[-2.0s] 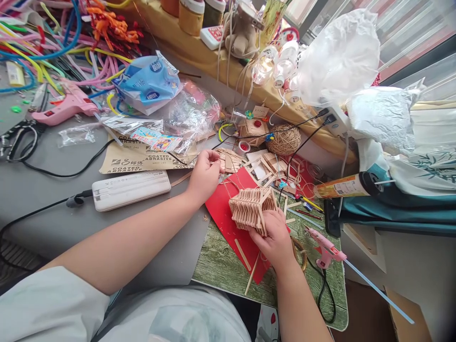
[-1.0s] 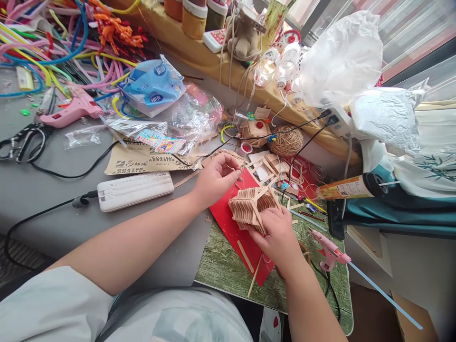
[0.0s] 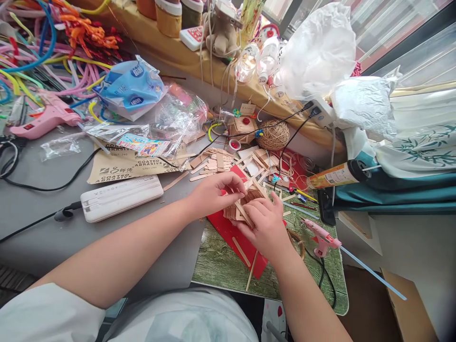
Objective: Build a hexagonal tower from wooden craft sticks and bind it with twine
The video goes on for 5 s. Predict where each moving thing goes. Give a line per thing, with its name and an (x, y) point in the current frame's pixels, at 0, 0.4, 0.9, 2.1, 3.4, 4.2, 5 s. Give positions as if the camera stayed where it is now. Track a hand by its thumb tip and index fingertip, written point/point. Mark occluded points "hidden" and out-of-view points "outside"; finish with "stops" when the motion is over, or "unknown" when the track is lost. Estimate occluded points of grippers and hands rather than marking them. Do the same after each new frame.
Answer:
hexagonal craft stick tower: (244, 202) (249, 196) (258, 198) (251, 195) (258, 202) stops
length of twine: (247, 190) (247, 194) (248, 192) (238, 192) (269, 207) (270, 203) (278, 201)
left hand: (243, 195)/(243, 194) (243, 196)/(244, 194) (246, 193)/(243, 190) (234, 190)/(238, 182) (236, 213)/(250, 188) (238, 211)/(249, 186) (239, 214)/(254, 188)
right hand: (239, 219)/(241, 215) (247, 215)/(245, 207) (258, 220)/(267, 207) (243, 199)/(239, 201) (272, 211)/(273, 211) (281, 207)/(278, 208) (291, 199)/(289, 200)

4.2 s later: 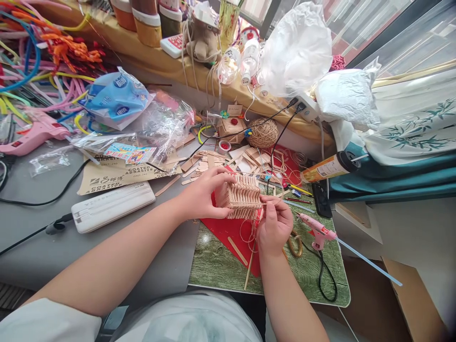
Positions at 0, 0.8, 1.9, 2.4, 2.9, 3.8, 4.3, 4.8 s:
length of twine: (259, 200) (266, 198) (250, 202) (264, 193) (262, 192) (264, 191) (266, 191) (271, 193)
left hand: (228, 211)/(237, 185) (230, 214)/(242, 187) (229, 212)/(241, 185) (229, 213)/(242, 188) (229, 211)/(246, 191) (232, 207)/(237, 208) (231, 211)/(240, 208) (231, 226)/(242, 176)
right hand: (270, 203)/(268, 205) (277, 195)/(275, 195) (265, 202)/(266, 199) (275, 188)/(274, 188) (272, 189)/(269, 190) (273, 187)/(270, 188) (275, 187)/(270, 189) (281, 189)/(275, 190)

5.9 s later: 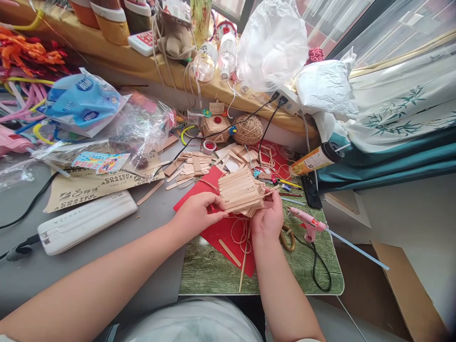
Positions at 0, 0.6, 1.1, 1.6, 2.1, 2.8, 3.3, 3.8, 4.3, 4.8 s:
hexagonal craft stick tower: (242, 192) (236, 197) (232, 195) (228, 202) (219, 202) (222, 198) (228, 192) (227, 193) stops
length of twine: (269, 193) (262, 193) (250, 188) (260, 181) (243, 177) (233, 167) (238, 164) (236, 166) (242, 168) (248, 171)
left hand: (226, 214)/(221, 211) (227, 222)/(224, 175) (225, 210)/(219, 170) (220, 196)/(226, 180) (204, 173)/(223, 179) (212, 182)/(230, 195) (203, 174)/(230, 189) (213, 180)/(232, 193) (216, 185)/(213, 186) (227, 217)/(213, 181)
right hand: (276, 191)/(270, 191) (272, 192)/(268, 193) (262, 183)/(258, 186) (266, 176)/(264, 179) (249, 178)/(247, 177) (237, 167)/(236, 171) (241, 163)/(243, 167) (240, 166)/(240, 168) (243, 168)/(244, 171) (249, 171)/(249, 174)

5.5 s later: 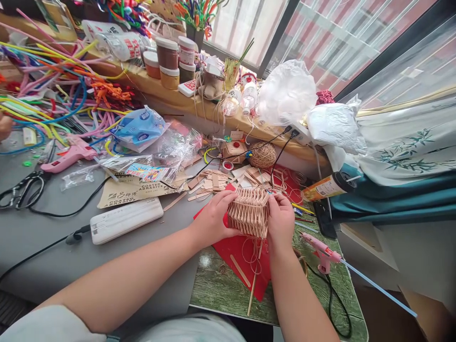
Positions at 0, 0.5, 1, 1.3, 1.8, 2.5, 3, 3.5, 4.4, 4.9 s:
length of twine: (266, 196) (269, 207) (269, 212) (269, 212) (268, 211) (267, 212) (268, 213) (269, 212) (268, 210) (261, 196)
left hand: (243, 232)/(241, 196) (242, 235)/(242, 196) (240, 237)/(244, 204) (239, 236)/(244, 203) (240, 236)/(244, 201) (239, 234)/(244, 200) (236, 234)/(244, 202) (236, 234)/(244, 200) (240, 238)/(246, 197) (235, 232)/(235, 204)

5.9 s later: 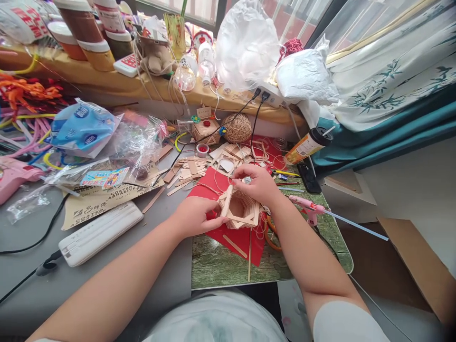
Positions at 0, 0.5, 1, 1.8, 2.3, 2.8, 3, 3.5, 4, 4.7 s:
length of twine: (221, 180) (221, 184) (229, 182) (226, 183) (228, 179) (228, 178) (227, 178) (227, 179) (228, 179) (229, 173)
left hand: (226, 220)/(215, 218) (222, 225)/(216, 220) (226, 235)/(225, 181) (225, 236)/(228, 186) (226, 229)/(227, 184) (225, 228)/(226, 183) (226, 229)/(226, 183) (227, 209)/(229, 186) (226, 208)/(228, 186) (225, 209)/(226, 182)
right hand: (235, 182)/(233, 181) (237, 182)/(234, 181) (234, 182)/(231, 181) (231, 181)/(228, 181) (232, 179)/(231, 179) (231, 176)/(231, 178) (230, 175)/(230, 177) (228, 176)/(229, 177) (230, 177)/(230, 178) (231, 171)/(232, 173)

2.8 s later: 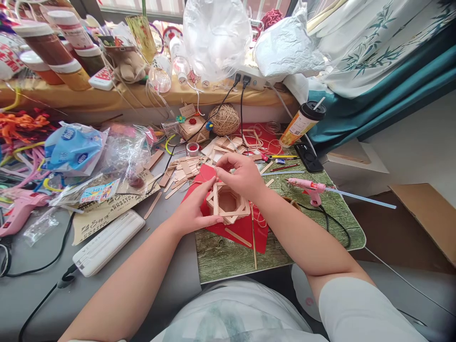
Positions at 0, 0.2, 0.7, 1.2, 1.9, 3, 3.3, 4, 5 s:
length of twine: (214, 172) (214, 172) (215, 173) (216, 173) (216, 167) (219, 168) (217, 168) (220, 168) (224, 164)
left hand: (222, 221)/(217, 178) (222, 222)/(216, 178) (220, 203)/(221, 180) (220, 202)/(220, 180) (219, 203)/(217, 176) (229, 228)/(219, 179) (231, 224)/(222, 180) (228, 219)/(221, 182) (226, 218)/(216, 181)
right hand: (218, 170)/(218, 171) (216, 169)/(218, 171) (215, 170)/(217, 171) (216, 171)/(218, 172) (217, 165)/(219, 167) (220, 162)/(222, 164) (219, 162)/(221, 164) (222, 163)/(223, 164) (225, 154)/(226, 158)

